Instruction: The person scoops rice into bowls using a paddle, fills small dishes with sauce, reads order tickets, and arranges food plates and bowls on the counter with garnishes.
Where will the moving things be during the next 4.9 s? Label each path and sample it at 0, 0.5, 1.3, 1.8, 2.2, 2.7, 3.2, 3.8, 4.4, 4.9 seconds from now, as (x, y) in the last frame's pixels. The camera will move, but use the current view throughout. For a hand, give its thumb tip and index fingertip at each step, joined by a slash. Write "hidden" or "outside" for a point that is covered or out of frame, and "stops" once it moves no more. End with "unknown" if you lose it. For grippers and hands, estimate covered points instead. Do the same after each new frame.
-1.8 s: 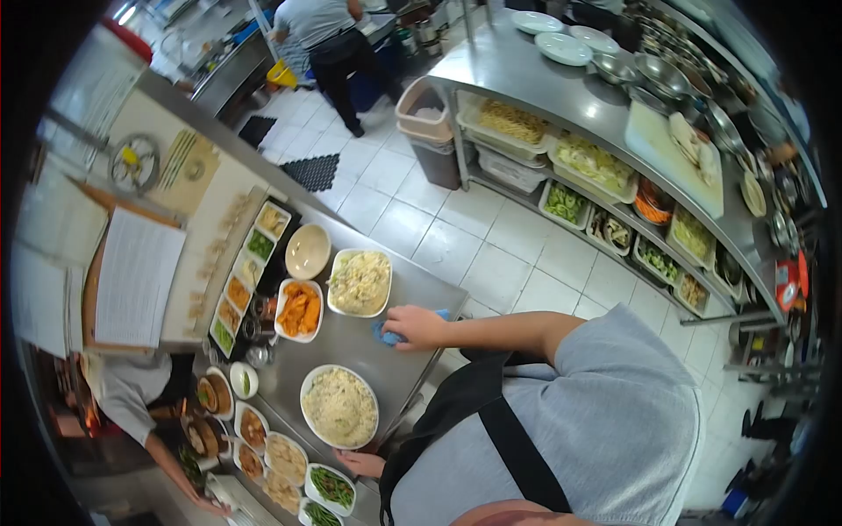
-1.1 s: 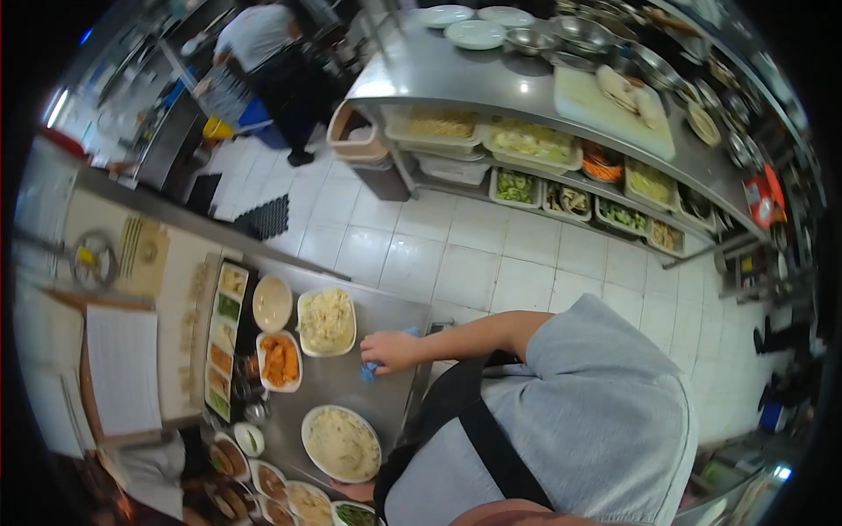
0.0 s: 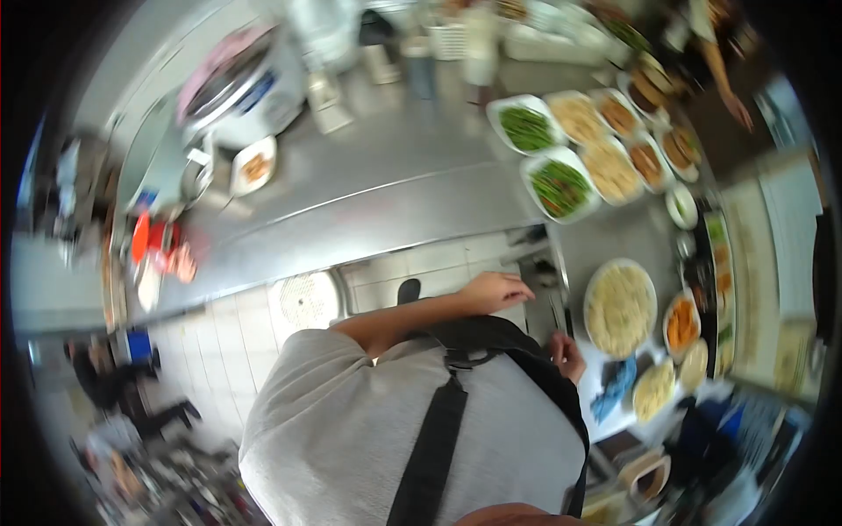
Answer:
white rice paddle: hidden (187, 184) (187, 181) (632, 335) (647, 332) (648, 315) (660, 364) (666, 411) (668, 407) (665, 415)
left hand: (522, 297)/(528, 290) (222, 184)/(215, 180) (199, 172)/(189, 164) (532, 329)/(561, 325) (589, 301)/(610, 286) (578, 275)/(595, 263) (638, 251)/(642, 248) (644, 251)/(649, 249) (642, 391)/(648, 376) (633, 381)/(639, 367)
right hand: (557, 340)/(556, 338) (479, 325)/(482, 331) (369, 239)/(370, 240) (587, 360)/(607, 347) (644, 367)/(653, 344) (641, 353)/(652, 331) (643, 389)/(640, 384) (634, 438)/(652, 430) (645, 433)/(658, 421) (644, 439)/(657, 426)

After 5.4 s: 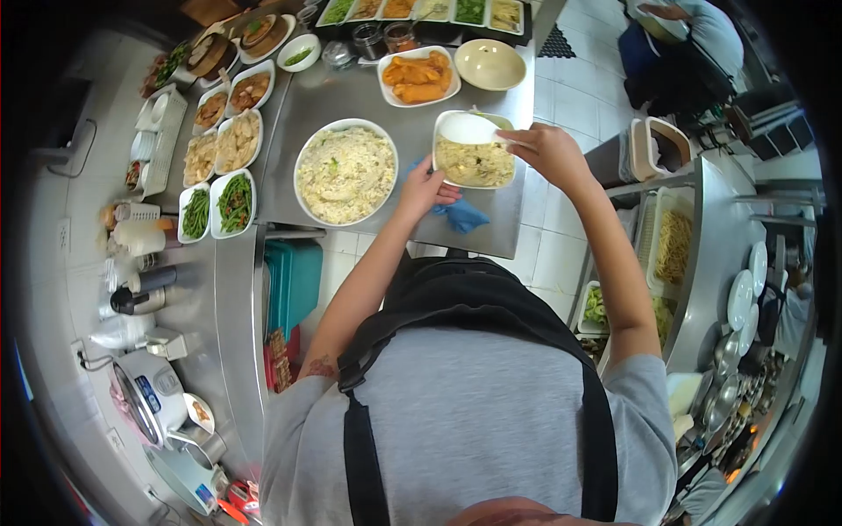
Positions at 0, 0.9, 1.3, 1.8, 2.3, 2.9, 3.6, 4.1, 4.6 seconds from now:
white rice paddle: (475, 130) (492, 135) (470, 114) (494, 124) (509, 150) (479, 153) (445, 144) (338, 147) (353, 133)
left hand: (443, 170)/(444, 153) (444, 168)/(443, 151) (444, 168)/(443, 151) (441, 170)/(446, 153) (458, 187)/(450, 177) (460, 190)/(450, 178) (401, 218)/(410, 202) (250, 230)/(260, 217) (265, 205)/(272, 195)
right hand: (516, 151)/(505, 135) (531, 158)/(519, 140) (516, 121)/(499, 110) (530, 134)/(520, 123) (521, 191)/(521, 173) (507, 188)/(505, 172) (484, 187)/(475, 161) (377, 159)/(362, 144) (384, 149)/(383, 141)

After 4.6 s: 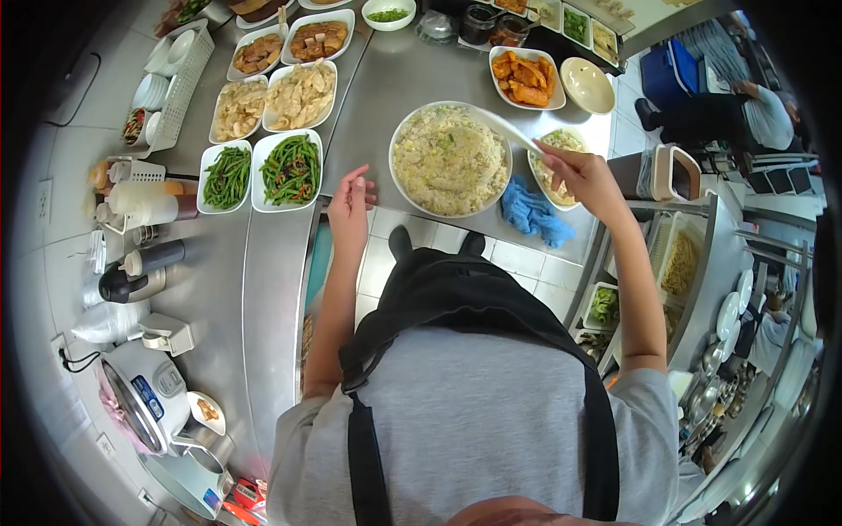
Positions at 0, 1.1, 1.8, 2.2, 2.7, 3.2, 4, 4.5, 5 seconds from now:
white rice paddle: (508, 130) (520, 156) (594, 178) (613, 184) (455, 143) (433, 132) (444, 113) (484, 116) (506, 137)
left hand: (359, 181)/(365, 169) (353, 169)/(360, 158) (373, 146)/(381, 135) (357, 147)/(364, 136) (347, 174)/(354, 164) (347, 185)/(350, 175) (351, 157)/(357, 147) (341, 153)/(347, 143) (408, 93)/(414, 86)
right hand: (548, 161)/(537, 148) (552, 178)/(536, 189) (600, 219)/(606, 203) (626, 228)/(629, 208) (501, 162)/(482, 145) (472, 135)/(455, 123) (493, 104)/(478, 95) (530, 131)/(513, 116) (534, 178)/(528, 157)

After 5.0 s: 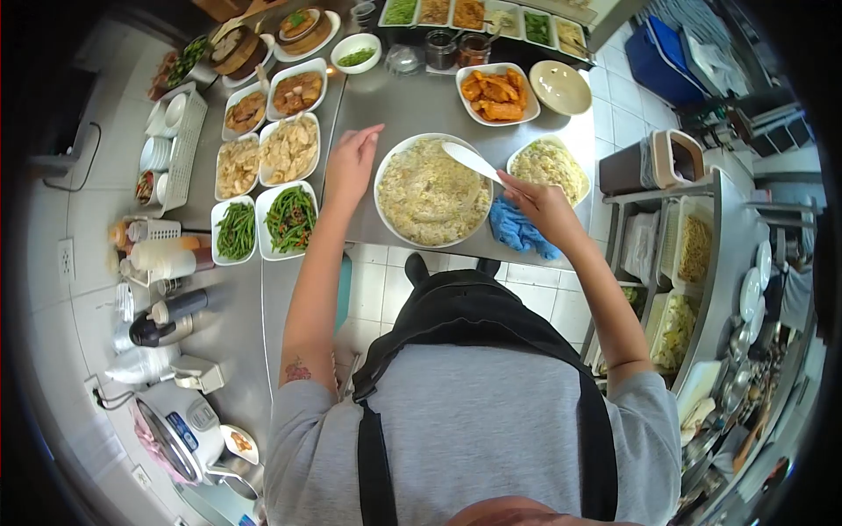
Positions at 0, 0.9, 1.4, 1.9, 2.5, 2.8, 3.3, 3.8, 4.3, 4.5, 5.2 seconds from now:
large round white bowl of fried rice: (433, 189) (433, 189) (433, 189) (433, 189) (433, 189) (433, 191) (418, 182) (411, 188) (411, 190) (412, 193) (418, 194)
white rice paddle: (474, 162) (504, 199) (425, 148) (479, 170) (453, 201) (454, 202) (473, 177) (429, 150) (443, 171) (454, 179) (435, 202)
empty beige bowl: (560, 87) (522, 85) (220, 352) (207, 349) stops
left hand: (375, 138)/(381, 129) (526, 127)/(518, 117) (236, 347)/(232, 349) (325, 197)/(330, 187) (368, 156)/(373, 150) (385, 182)/(393, 179) (366, 209)/(372, 191) (366, 212)/(375, 207) (363, 209)/(374, 210) (371, 221)/(383, 221) (415, 245)/(432, 243)
right hand: (507, 197)/(499, 177) (529, 237)/(524, 212) (470, 194)/(460, 169) (501, 212)/(503, 192) (479, 239)/(477, 221) (485, 244)/(483, 220) (502, 228)/(499, 204) (471, 169)/(462, 153) (478, 202)/(472, 182) (477, 218)/(476, 198) (459, 247)/(460, 224)

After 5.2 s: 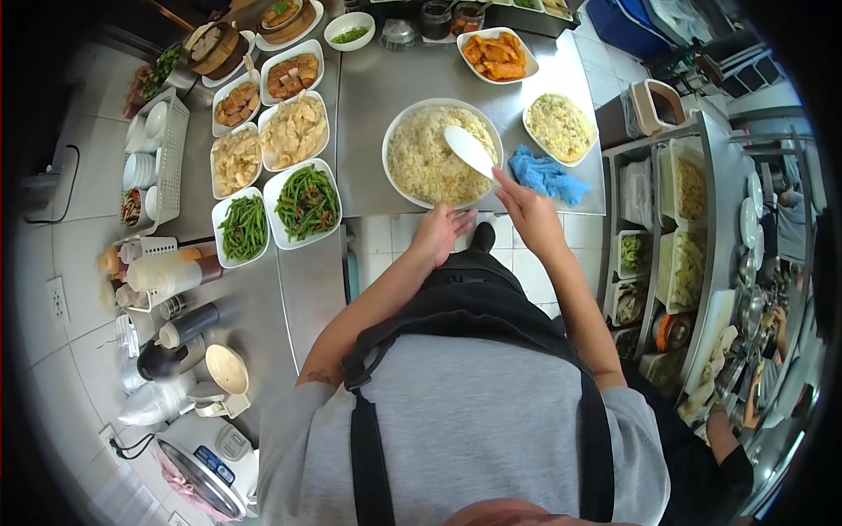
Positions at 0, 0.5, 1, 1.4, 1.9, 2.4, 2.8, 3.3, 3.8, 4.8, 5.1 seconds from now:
blue cleaning cloth: (549, 176) (549, 176) (549, 176) (549, 176) (549, 176) (549, 176) (549, 176) (530, 182) (561, 278) (461, 103) (511, 176)
large round white bowl of fried rice: (442, 154) (441, 154) (441, 154) (441, 154) (441, 154) (441, 154) (441, 154) (441, 154) (441, 154) (407, 188) (403, 183)
white rice paddle: (472, 153) (484, 173) (508, 185) (499, 192) (556, 209) (556, 216) (413, 314) (299, 524) hidden hidden hidden
left hand: (449, 205)/(464, 202) (446, 240)/(451, 243) (488, 289)/(486, 283) (474, 290)/(469, 284) (472, 250)/(472, 247) (480, 211)/(450, 182) (446, 326)/(443, 304) (312, 517)/(311, 514) (238, 519)/(240, 514) (393, 235)/(390, 225) (384, 231)/(373, 218)
right hand: (504, 194)/(500, 171) (527, 207)/(518, 187) (562, 200)/(548, 182) (537, 219)/(532, 200) (579, 243)/(579, 221) (575, 258)/(575, 235) (496, 307)/(480, 285) (530, 199)/(532, 175) (566, 269)/(568, 256) (463, 111)/(451, 105) (518, 191)/(512, 181)

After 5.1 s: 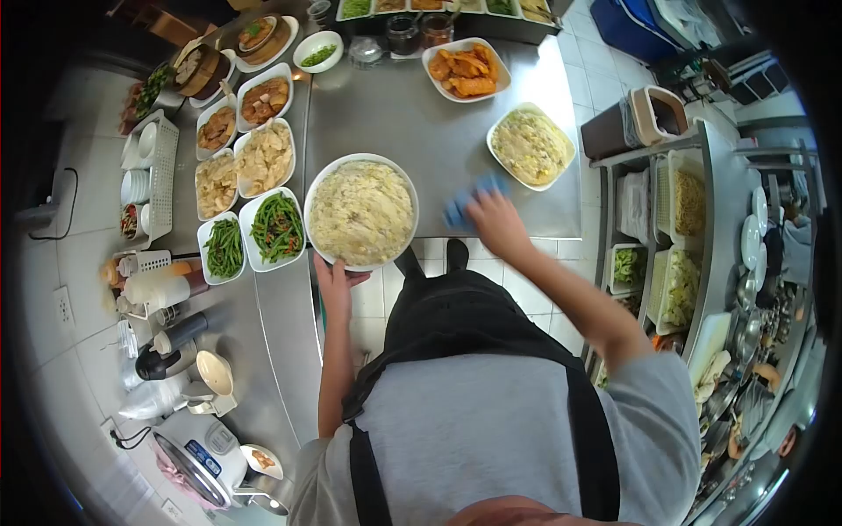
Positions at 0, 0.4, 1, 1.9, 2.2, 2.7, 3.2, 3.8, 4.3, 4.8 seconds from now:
blue cleaning cloth: (471, 203) (427, 127) (385, 126) (336, 128) (320, 152) (425, 140) (446, 207) (466, 134) (564, 307) (582, 177)
large round white bowl of fried rice: (360, 212) (361, 213) (322, 212) (372, 186) (374, 181) (373, 184) (402, 161) stops
left hand: (342, 259)/(334, 244) (340, 263)/(328, 238) (305, 269)/(293, 244) (320, 191)/(325, 186) (323, 153)/(319, 158) (328, 154)/(327, 150) (394, 205)/(411, 208) (392, 235)/(388, 227) (345, 188)/(339, 176) (495, 157)/(483, 147)
right hand: (478, 219)/(472, 208) (447, 131)/(441, 116) (426, 267)/(420, 256) (349, 115)/(338, 110) (314, 146)/(320, 152) (431, 134)/(425, 133) (463, 198)/(452, 190) (473, 164)/(473, 145) (573, 277)/(575, 280) (588, 164)/(587, 160)

